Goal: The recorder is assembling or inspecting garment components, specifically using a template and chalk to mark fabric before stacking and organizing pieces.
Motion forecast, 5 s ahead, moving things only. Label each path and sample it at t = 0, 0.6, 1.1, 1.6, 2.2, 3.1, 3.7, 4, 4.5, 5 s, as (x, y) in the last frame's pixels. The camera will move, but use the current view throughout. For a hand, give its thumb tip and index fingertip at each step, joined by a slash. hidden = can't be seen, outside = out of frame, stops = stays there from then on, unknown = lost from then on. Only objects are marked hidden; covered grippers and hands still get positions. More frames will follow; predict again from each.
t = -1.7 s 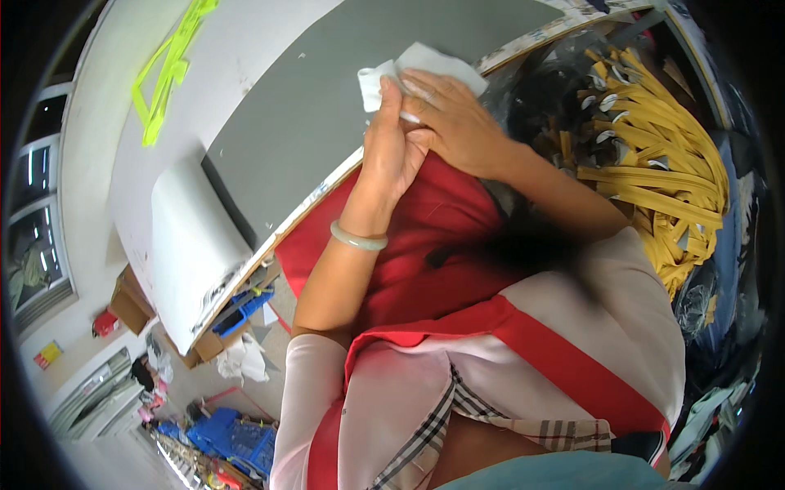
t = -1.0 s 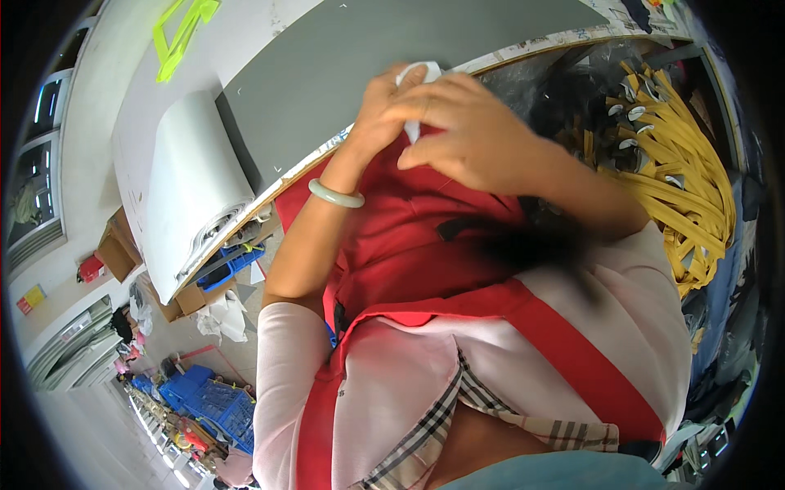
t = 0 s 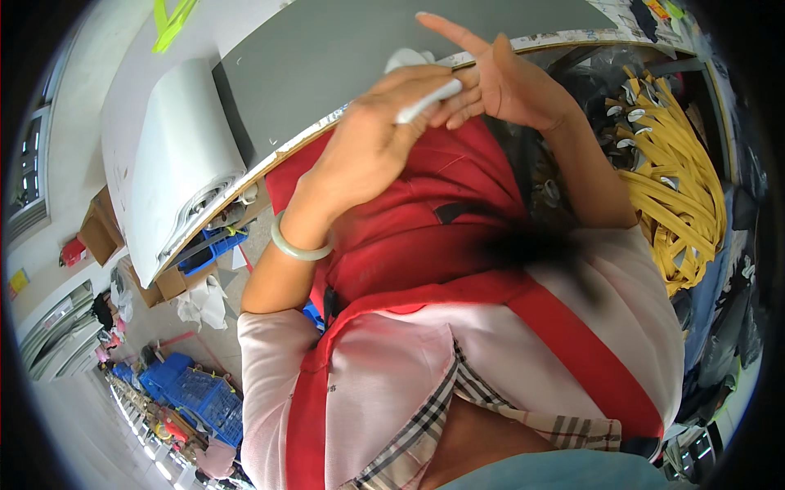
white tissue: (420, 83) (420, 76) (379, 23) (369, 67) (385, 77) (514, 19) (619, 6) (627, 9) stops
left hand: (437, 109)/(451, 82) (458, 124)/(468, 80) (385, 59)/(355, 17) (349, 50)/(361, 31) (361, 61)/(375, 43) (434, 75)/(414, 38) (435, 133)/(444, 119) (441, 140)/(437, 159) (362, 187)/(368, 178) (356, 176)/(362, 167)
right hand: (510, 38)/(415, 39) (483, 8)/(411, 4) (436, 84)/(387, 53) (505, 11)/(416, 4) (397, 99)/(388, 89) (513, 38)/(507, 30) (621, 9)/(633, 4) (572, 15)/(561, 20) (551, 15)/(556, 8) (584, 13)/(595, 9)

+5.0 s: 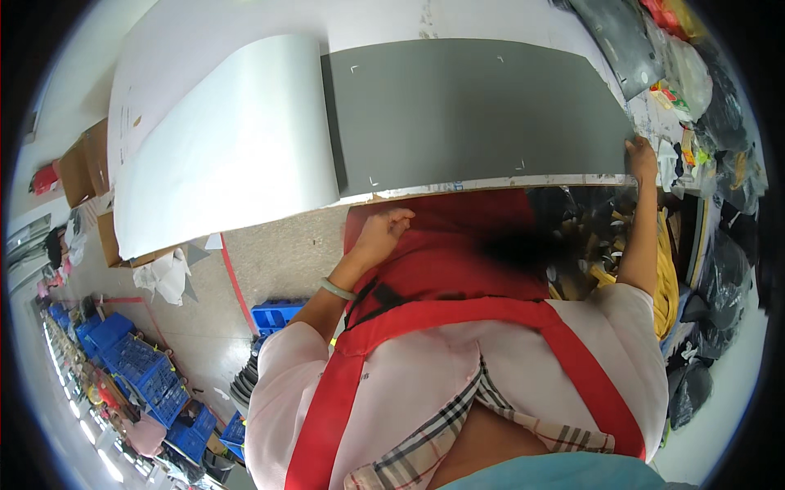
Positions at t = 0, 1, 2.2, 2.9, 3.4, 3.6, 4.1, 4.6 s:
stack of grey and white fabric panels: (380, 122) (271, 148) (227, 155) (180, 181) (165, 165) stops
left hand: (404, 223)/(409, 215) (306, 271)/(311, 260) (218, 218)/(241, 219) (173, 234)/(179, 248) (184, 119)/(188, 105) (184, 135)/(187, 120) (179, 141)/(183, 132) (195, 123)/(210, 109)
right hand: (626, 139)/(636, 136) (521, 133)/(519, 120) (448, 121)/(407, 115) (277, 107)/(256, 62) (276, 36)/(281, 19) outside outside (238, 107)/(261, 89)

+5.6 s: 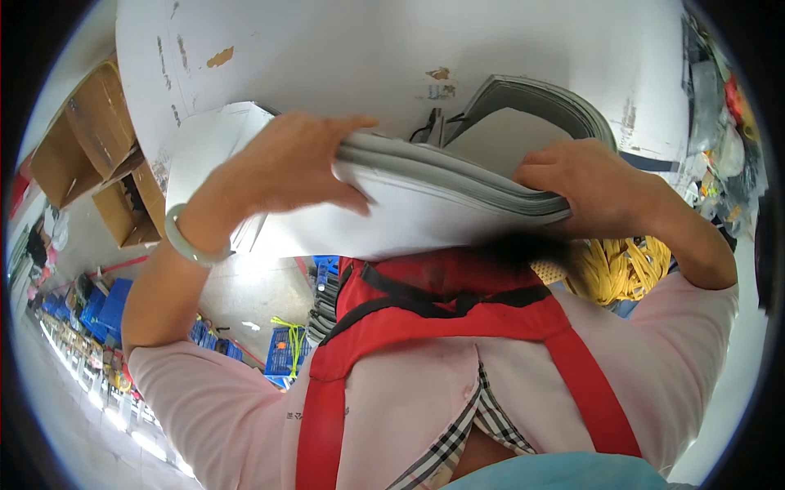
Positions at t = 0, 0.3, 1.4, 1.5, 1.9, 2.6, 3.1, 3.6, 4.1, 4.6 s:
stack of grey and white fabric panels: (417, 190) (432, 213) (422, 225) (411, 212) (421, 222) (554, 266) stops
large metal clip: (432, 127) (432, 127) (432, 127) (432, 127) (432, 127) (568, 126) (652, 188) (655, 199) (648, 217) hidden
left hand: (355, 203)/(367, 128) (336, 249)/(338, 199) (362, 238)/(360, 223) (363, 234)/(362, 213) (492, 174)/(471, 137) (573, 217)/(590, 192) (478, 184)/(491, 161) (483, 201)/(496, 173) stops
right hand: (543, 227)/(519, 181) (554, 213)/(531, 159) (495, 227)/(482, 218) (484, 226)/(474, 216) (475, 236)/(464, 229) (558, 174)/(598, 137) (633, 184)/(658, 173) (644, 185)/(652, 181) (658, 206)/(652, 205) (686, 185)/(685, 179)

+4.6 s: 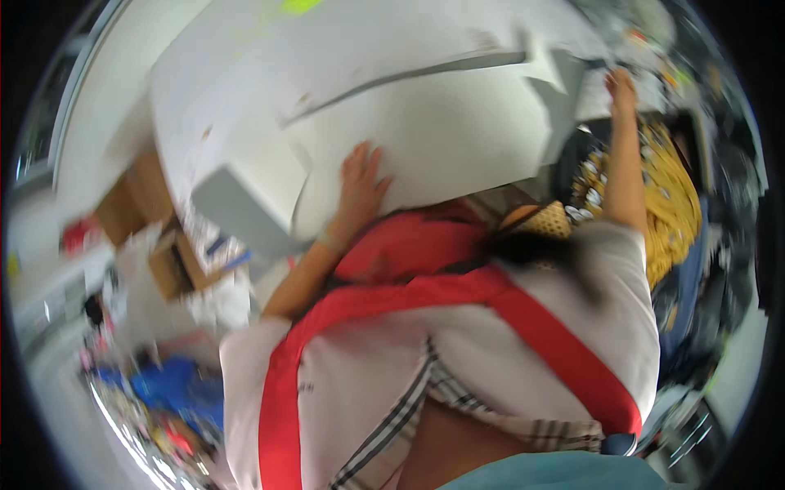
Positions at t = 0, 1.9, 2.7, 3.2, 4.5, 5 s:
stack of grey and white fabric panels: (399, 141) (344, 182) (357, 175) (367, 162) (342, 178) (278, 260)
neon yellow knotted fabric strap: (300, 5) (228, 16) (373, 81) (505, 95) (484, 87) (282, 191)
left hand: (390, 179)/(379, 149) (266, 254)/(269, 255) (254, 240)/(273, 232) (251, 238)/(270, 230) (268, 234)/(270, 223) (259, 348)/(245, 325)
right hand: (614, 68)/(611, 65) (336, 32)/(341, 29) (454, 103)/(474, 90) (532, 129)/(572, 130) (556, 110)/(551, 113) (464, 65)/(458, 61)

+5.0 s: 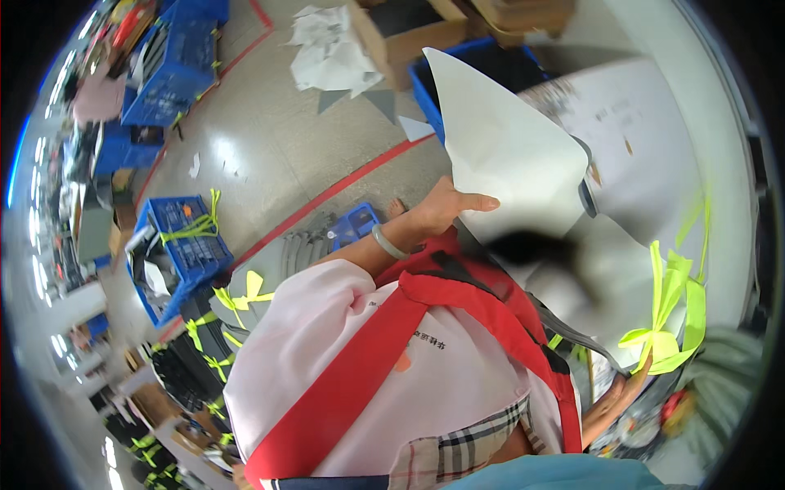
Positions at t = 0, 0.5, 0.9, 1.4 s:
stack of grey and white fabric panels: (546, 214) (232, 227) (130, 344) (106, 332)
neon yellow knotted fabric strap: (669, 318) (653, 241) (96, 319) (90, 349)
left hand: (495, 205)/(498, 176) (158, 295)/(159, 260) (137, 364)/(132, 344) (113, 334)/(108, 319)
right hand: (652, 348)/(646, 338) (632, 334)/(637, 285) (150, 382)/(147, 355) (120, 377)/(112, 368)

